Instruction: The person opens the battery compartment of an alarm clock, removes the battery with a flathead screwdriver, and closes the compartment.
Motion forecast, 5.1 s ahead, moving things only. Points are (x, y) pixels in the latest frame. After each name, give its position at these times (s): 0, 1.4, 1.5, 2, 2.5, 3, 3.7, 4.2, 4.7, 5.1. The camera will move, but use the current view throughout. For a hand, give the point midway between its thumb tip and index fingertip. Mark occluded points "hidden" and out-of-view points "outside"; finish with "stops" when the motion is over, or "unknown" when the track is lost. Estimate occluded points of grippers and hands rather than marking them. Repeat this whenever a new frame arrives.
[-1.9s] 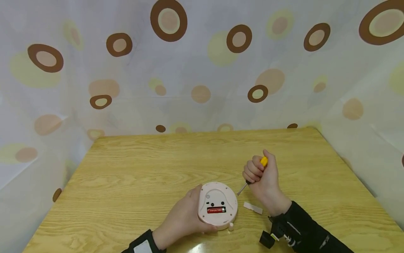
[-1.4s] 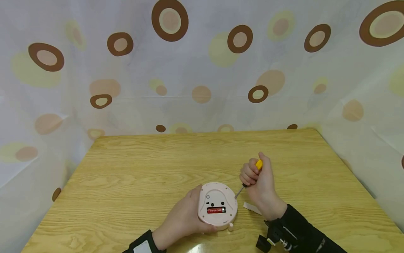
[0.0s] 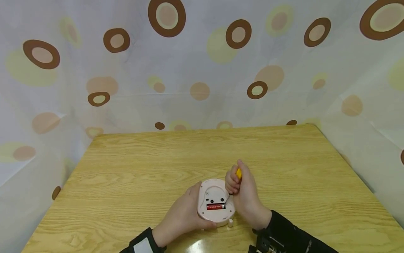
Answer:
yellow-handled flathead screwdriver: (234, 187) (241, 188) (240, 188) (239, 186) (235, 185) (230, 187) (226, 191) (226, 191) (228, 192) (234, 192)
right hand: (241, 168) (253, 172) (253, 171) (253, 169) (249, 168) (244, 169) (239, 172) (239, 174) (239, 174) (243, 175)

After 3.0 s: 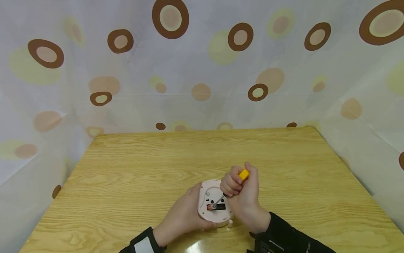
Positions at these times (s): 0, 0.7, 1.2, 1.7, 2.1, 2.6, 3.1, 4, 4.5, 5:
yellow-handled flathead screwdriver: (231, 188) (227, 191) (227, 192) (228, 192) (234, 193) (248, 191) (264, 187) (284, 191) (288, 190) (290, 192)
right hand: (245, 170) (240, 172) (239, 174) (240, 174) (243, 175) (256, 174) (264, 168) (275, 178) (274, 178) (280, 182)

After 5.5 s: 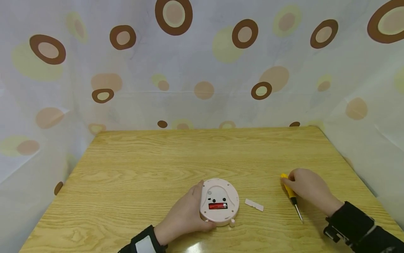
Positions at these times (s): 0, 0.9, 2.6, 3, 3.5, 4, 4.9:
right hand: (288, 184) (290, 186) (265, 202) (257, 207) (246, 204) (236, 203) (228, 201)

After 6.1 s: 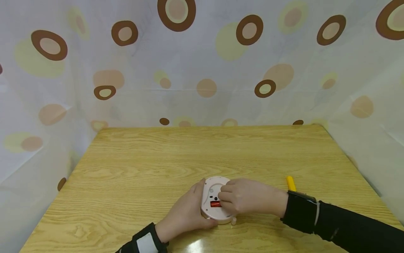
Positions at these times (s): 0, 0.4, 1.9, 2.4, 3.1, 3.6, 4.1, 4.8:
red AA battery: (219, 204) (219, 204) (219, 204) (219, 204) (219, 204) (219, 204) (219, 204) (227, 197)
right hand: (229, 203) (229, 207) (223, 210) (221, 207) (227, 210) (230, 210) (230, 210) (233, 199)

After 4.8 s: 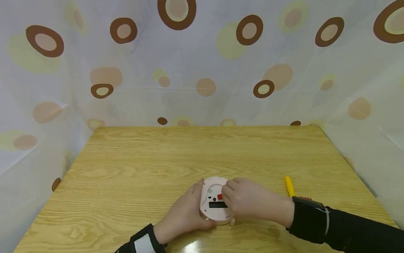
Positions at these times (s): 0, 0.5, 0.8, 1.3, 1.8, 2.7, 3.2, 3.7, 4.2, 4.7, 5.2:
red AA battery: (225, 197) (241, 180) (252, 176) (263, 177) (268, 184) hidden hidden hidden hidden hidden hidden
right hand: (231, 199) (247, 175) (259, 173) (273, 177) (275, 181) (278, 188) (276, 190) (277, 190) (276, 191) (269, 189) (257, 200)

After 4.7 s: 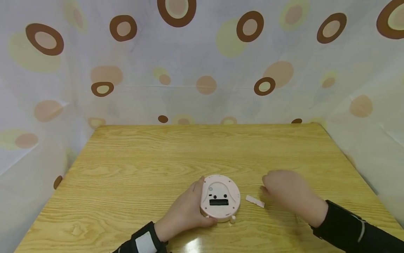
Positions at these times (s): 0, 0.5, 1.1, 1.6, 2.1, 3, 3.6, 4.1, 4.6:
pale pink battery cover: (255, 201) (255, 201) (254, 201) (254, 201) (253, 199) (236, 201) (223, 202) (219, 203) (218, 202)
right hand: (270, 187) (257, 198) (256, 203) (258, 202) (256, 197) (244, 195) (232, 209) (228, 202) (224, 202)

